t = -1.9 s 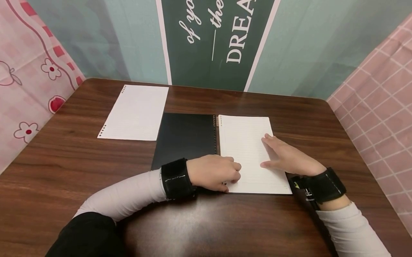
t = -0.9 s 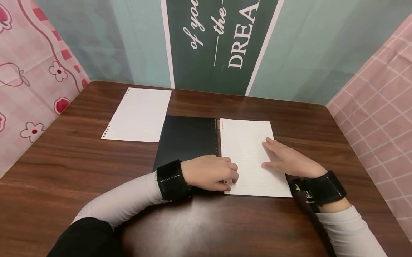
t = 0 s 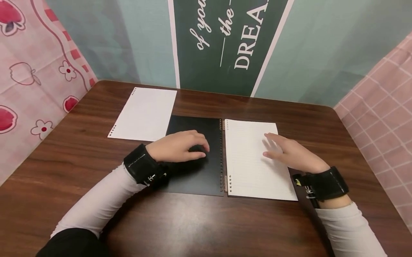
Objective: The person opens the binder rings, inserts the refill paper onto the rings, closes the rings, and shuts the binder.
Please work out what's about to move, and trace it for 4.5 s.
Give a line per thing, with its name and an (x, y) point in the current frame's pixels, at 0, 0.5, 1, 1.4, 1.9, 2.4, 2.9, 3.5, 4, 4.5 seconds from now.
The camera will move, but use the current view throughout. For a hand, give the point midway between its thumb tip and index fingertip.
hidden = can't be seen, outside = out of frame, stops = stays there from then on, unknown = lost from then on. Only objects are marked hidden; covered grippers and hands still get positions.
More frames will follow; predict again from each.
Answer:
left hand: (209, 155) (186, 139) (168, 129) (159, 124) (145, 117) (133, 114) (127, 112) (127, 110) (126, 115) (124, 115)
right hand: (269, 144) (257, 139) (240, 135) (227, 132) (217, 132) (198, 132) (182, 132) (172, 128) unknown

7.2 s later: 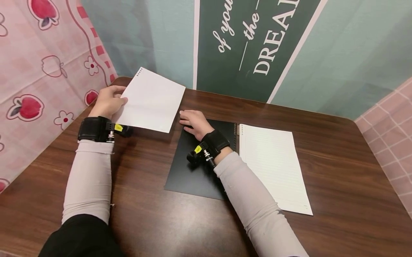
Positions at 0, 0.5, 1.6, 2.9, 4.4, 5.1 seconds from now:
white hole-punched refill paper: (151, 101) (157, 101) (173, 103) (193, 108) (218, 115) (230, 120)
left hand: (128, 92) (135, 90) (152, 98) (167, 108) (190, 119) (201, 125)
right hand: (184, 110) (185, 108) (199, 107) (219, 109) (247, 114) (261, 120)

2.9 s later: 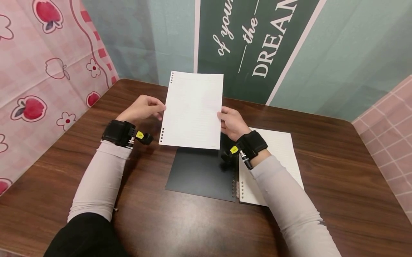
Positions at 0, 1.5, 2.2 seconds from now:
white hole-punched refill paper: (193, 110) (217, 117) (230, 121)
left hand: (167, 109) (190, 120) (201, 126)
right hand: (219, 110) (246, 116) (260, 121)

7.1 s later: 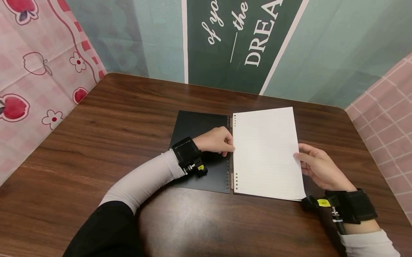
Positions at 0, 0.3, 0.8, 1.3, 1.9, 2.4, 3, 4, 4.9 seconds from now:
left hand: (237, 151) (239, 132) (245, 117) (244, 119) (245, 121) (245, 121) (243, 124) (248, 133) (230, 173)
right hand: (298, 151) (298, 151) (300, 152) (301, 153) (302, 152) (301, 149) (284, 161) (275, 165) (248, 183)

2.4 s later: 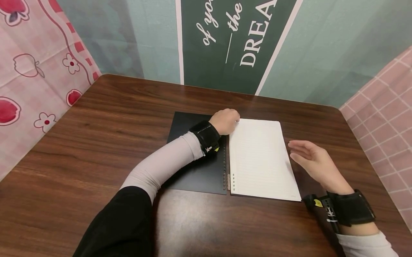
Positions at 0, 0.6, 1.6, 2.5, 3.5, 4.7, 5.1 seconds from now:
left hand: (241, 122) (239, 124) (244, 133) (226, 174) stops
right hand: (296, 149) (279, 161) (271, 165) (244, 184) (241, 176) (240, 174) (238, 174)

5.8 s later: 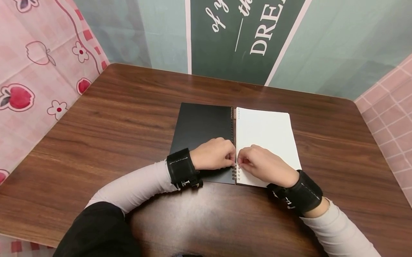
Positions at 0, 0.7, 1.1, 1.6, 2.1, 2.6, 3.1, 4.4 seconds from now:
left hand: (237, 167) (238, 166) (235, 171) (233, 180) (234, 178) (234, 178) (238, 146) (244, 97)
right hand: (247, 167) (246, 166) (252, 171) (245, 182) (245, 181) (245, 180) (255, 146) (252, 94)

